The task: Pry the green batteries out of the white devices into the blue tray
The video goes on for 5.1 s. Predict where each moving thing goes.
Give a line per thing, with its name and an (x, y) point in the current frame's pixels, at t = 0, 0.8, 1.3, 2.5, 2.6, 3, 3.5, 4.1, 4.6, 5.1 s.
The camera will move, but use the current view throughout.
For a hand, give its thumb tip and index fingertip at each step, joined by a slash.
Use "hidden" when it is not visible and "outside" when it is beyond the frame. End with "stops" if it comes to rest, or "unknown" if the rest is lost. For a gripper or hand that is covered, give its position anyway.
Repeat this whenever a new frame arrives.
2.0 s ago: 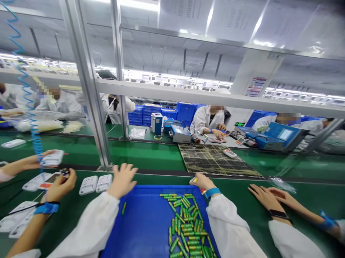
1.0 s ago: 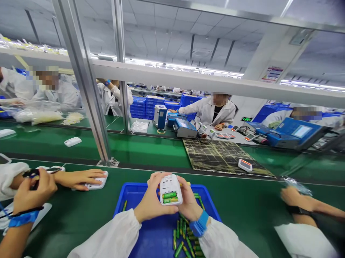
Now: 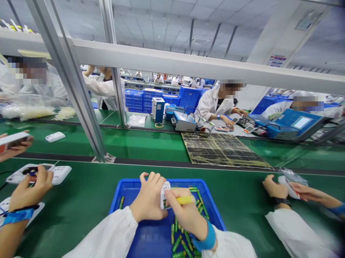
yellow pry tool: (182, 201) (194, 186) (183, 187) (184, 183) (185, 182) (192, 179) (186, 182) (186, 181) (207, 172) (186, 172)
white device: (165, 195) (170, 191) (172, 197) (64, 183) (55, 182) stops
white device: hidden hidden hidden hidden hidden hidden hidden (211, 186) (211, 186) (184, 180)
green battery: (168, 199) (167, 198) (171, 210) hidden hidden hidden hidden hidden hidden hidden
left hand: (164, 207)/(167, 190) (163, 203)/(163, 181) (166, 206)/(169, 186) unknown
right hand: (164, 191)/(168, 211) (178, 179)/(180, 194) (178, 175)/(183, 185) (177, 175)/(181, 182) (177, 174)/(182, 181) (183, 173)/(187, 180) (177, 176)/(182, 182) (176, 174)/(179, 183) (199, 160)/(193, 163) (189, 177)/(189, 169)

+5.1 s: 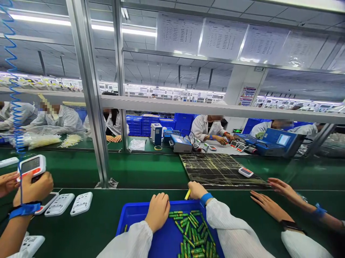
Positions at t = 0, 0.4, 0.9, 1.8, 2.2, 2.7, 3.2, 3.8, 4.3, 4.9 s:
yellow pry tool: (188, 193) (188, 183) (187, 188) (185, 198) (178, 209) (192, 194) (191, 198) (191, 196) (193, 198) (189, 194)
white device: (183, 191) (168, 189) (171, 194) (168, 196) (170, 195) (167, 200) (167, 196) stops
left hand: (167, 201)/(169, 204) (175, 203)/(165, 180) (174, 214)/(169, 191) (170, 216)/(167, 196) (173, 215)/(170, 204) (169, 217)/(166, 197) (168, 215)/(165, 193) (169, 212)/(165, 191) (170, 212)/(165, 192) (168, 206)/(167, 187)
right hand: (191, 199)/(190, 190) (174, 179)/(176, 183) unknown

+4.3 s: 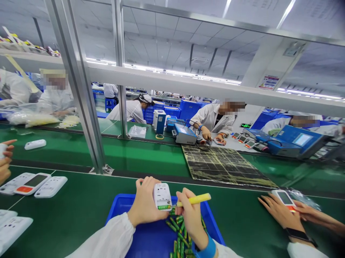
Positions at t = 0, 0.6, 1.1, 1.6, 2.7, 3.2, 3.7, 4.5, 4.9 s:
yellow pry tool: (194, 200) (189, 193) (187, 193) (194, 184) (181, 192) (197, 197) (185, 203) (189, 201) (182, 212)
white device: (162, 196) (162, 193) (87, 193) (69, 191) stops
white device: hidden hidden (208, 195) hidden (161, 190) (160, 194) (163, 203) (162, 207) (163, 210)
green battery: hidden hidden hidden hidden (161, 192) (162, 199) (165, 209) (167, 212) hidden
green battery: hidden hidden hidden hidden (161, 197) (163, 203) (166, 214) (164, 218) (166, 219)
left hand: (165, 210)/(162, 188) (163, 203)/(164, 182) (100, 193)/(96, 185) (156, 191)/(159, 190) (168, 207)/(158, 178) (162, 210)/(157, 182) (162, 217)/(163, 195) (160, 221)/(162, 198) (160, 223)/(165, 203)
right hand: (178, 190)/(184, 203) (181, 186)/(187, 196) (176, 186)/(180, 197) (192, 181)/(193, 182) (169, 188)/(160, 187) (182, 184)/(176, 189) (170, 194)/(177, 207) (175, 195)/(184, 206) (172, 205)/(176, 217)

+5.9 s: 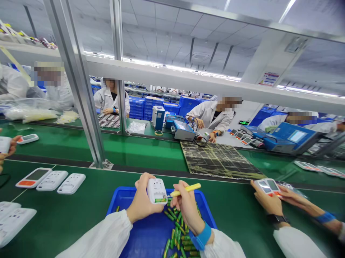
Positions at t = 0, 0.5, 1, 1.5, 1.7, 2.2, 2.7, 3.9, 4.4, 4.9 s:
yellow pry tool: (185, 190) (189, 192) (179, 190) (182, 188) (178, 190) (181, 188) (182, 189) (185, 185) (189, 181) (200, 185)
white device: (157, 191) (158, 193) (161, 196) (128, 174) (99, 188) (85, 188) stops
white device: hidden hidden hidden hidden hidden hidden hidden (232, 190) (232, 190) (210, 184)
left hand: (159, 206)/(156, 184) (160, 206)/(156, 184) (161, 207)/(162, 187) (129, 185)/(127, 166) (100, 193)/(102, 176) (124, 167)/(130, 156) (145, 177)/(152, 180) (155, 185)/(160, 189) (155, 185)/(161, 189) (157, 190)/(164, 193)
right hand: (173, 185)/(178, 193) (177, 186)/(183, 196) (173, 184)/(177, 191) (176, 180)/(182, 188) (171, 184)/(177, 192) (174, 182)/(180, 190) (175, 182)/(180, 189) (179, 177)/(185, 186) (181, 173)/(180, 175) (197, 195)/(198, 187)

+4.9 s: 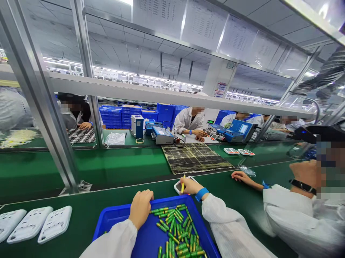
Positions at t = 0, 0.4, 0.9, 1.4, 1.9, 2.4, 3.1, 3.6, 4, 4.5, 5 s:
yellow pry tool: (183, 184) (170, 184) (153, 186) (168, 180) (177, 184) (172, 193) (179, 190) (180, 190) (179, 189) (171, 191) (179, 180)
white device: (190, 181) (180, 181) (151, 190) (155, 187) (153, 193) (155, 200) (153, 198) (153, 198) (151, 196) (157, 205) (163, 204)
green battery: hidden hidden hidden (156, 191) (156, 196) (158, 205) hidden hidden hidden hidden hidden
green battery: hidden hidden hidden (157, 194) (158, 200) (160, 210) (157, 208) (157, 207) (156, 206) hidden hidden
left hand: (144, 201)/(152, 202) (145, 200)/(152, 202) (143, 194)/(148, 190) (162, 203)/(151, 180) (156, 206)/(150, 182) (157, 218)/(155, 192) (154, 214)/(152, 190) (155, 214)/(152, 190) (154, 211)/(151, 188) (160, 217)/(159, 195) (150, 214)/(167, 210)
right hand: (182, 195)/(182, 187) (167, 190)/(169, 186) (147, 193)/(151, 186) (158, 178)/(152, 181) (164, 176)/(165, 186) (159, 191)/(166, 201) (167, 190)/(174, 198) (168, 188)/(173, 199) (167, 186)/(173, 196) (166, 184)/(172, 194) (172, 173)/(174, 181)

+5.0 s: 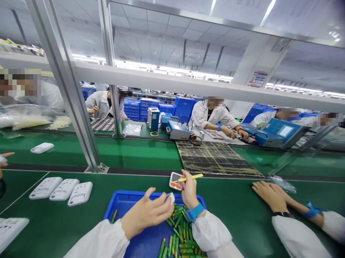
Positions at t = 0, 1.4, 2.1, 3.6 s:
yellow pry tool: (190, 178) hidden (189, 181) (190, 188)
white device: (170, 199) (104, 190) stops
white device: (176, 181) (162, 180) (163, 192) (159, 195)
green battery: hidden (164, 183) (165, 194) hidden
green battery: hidden (166, 186) (166, 198) (161, 203)
left hand: (156, 205)/(174, 205) (168, 190)/(155, 171) (162, 205)/(161, 182) (155, 207)/(158, 185)
right hand: (183, 169)/(185, 178) (170, 175)/(160, 175) (180, 174)/(180, 185) (178, 180)/(184, 192)

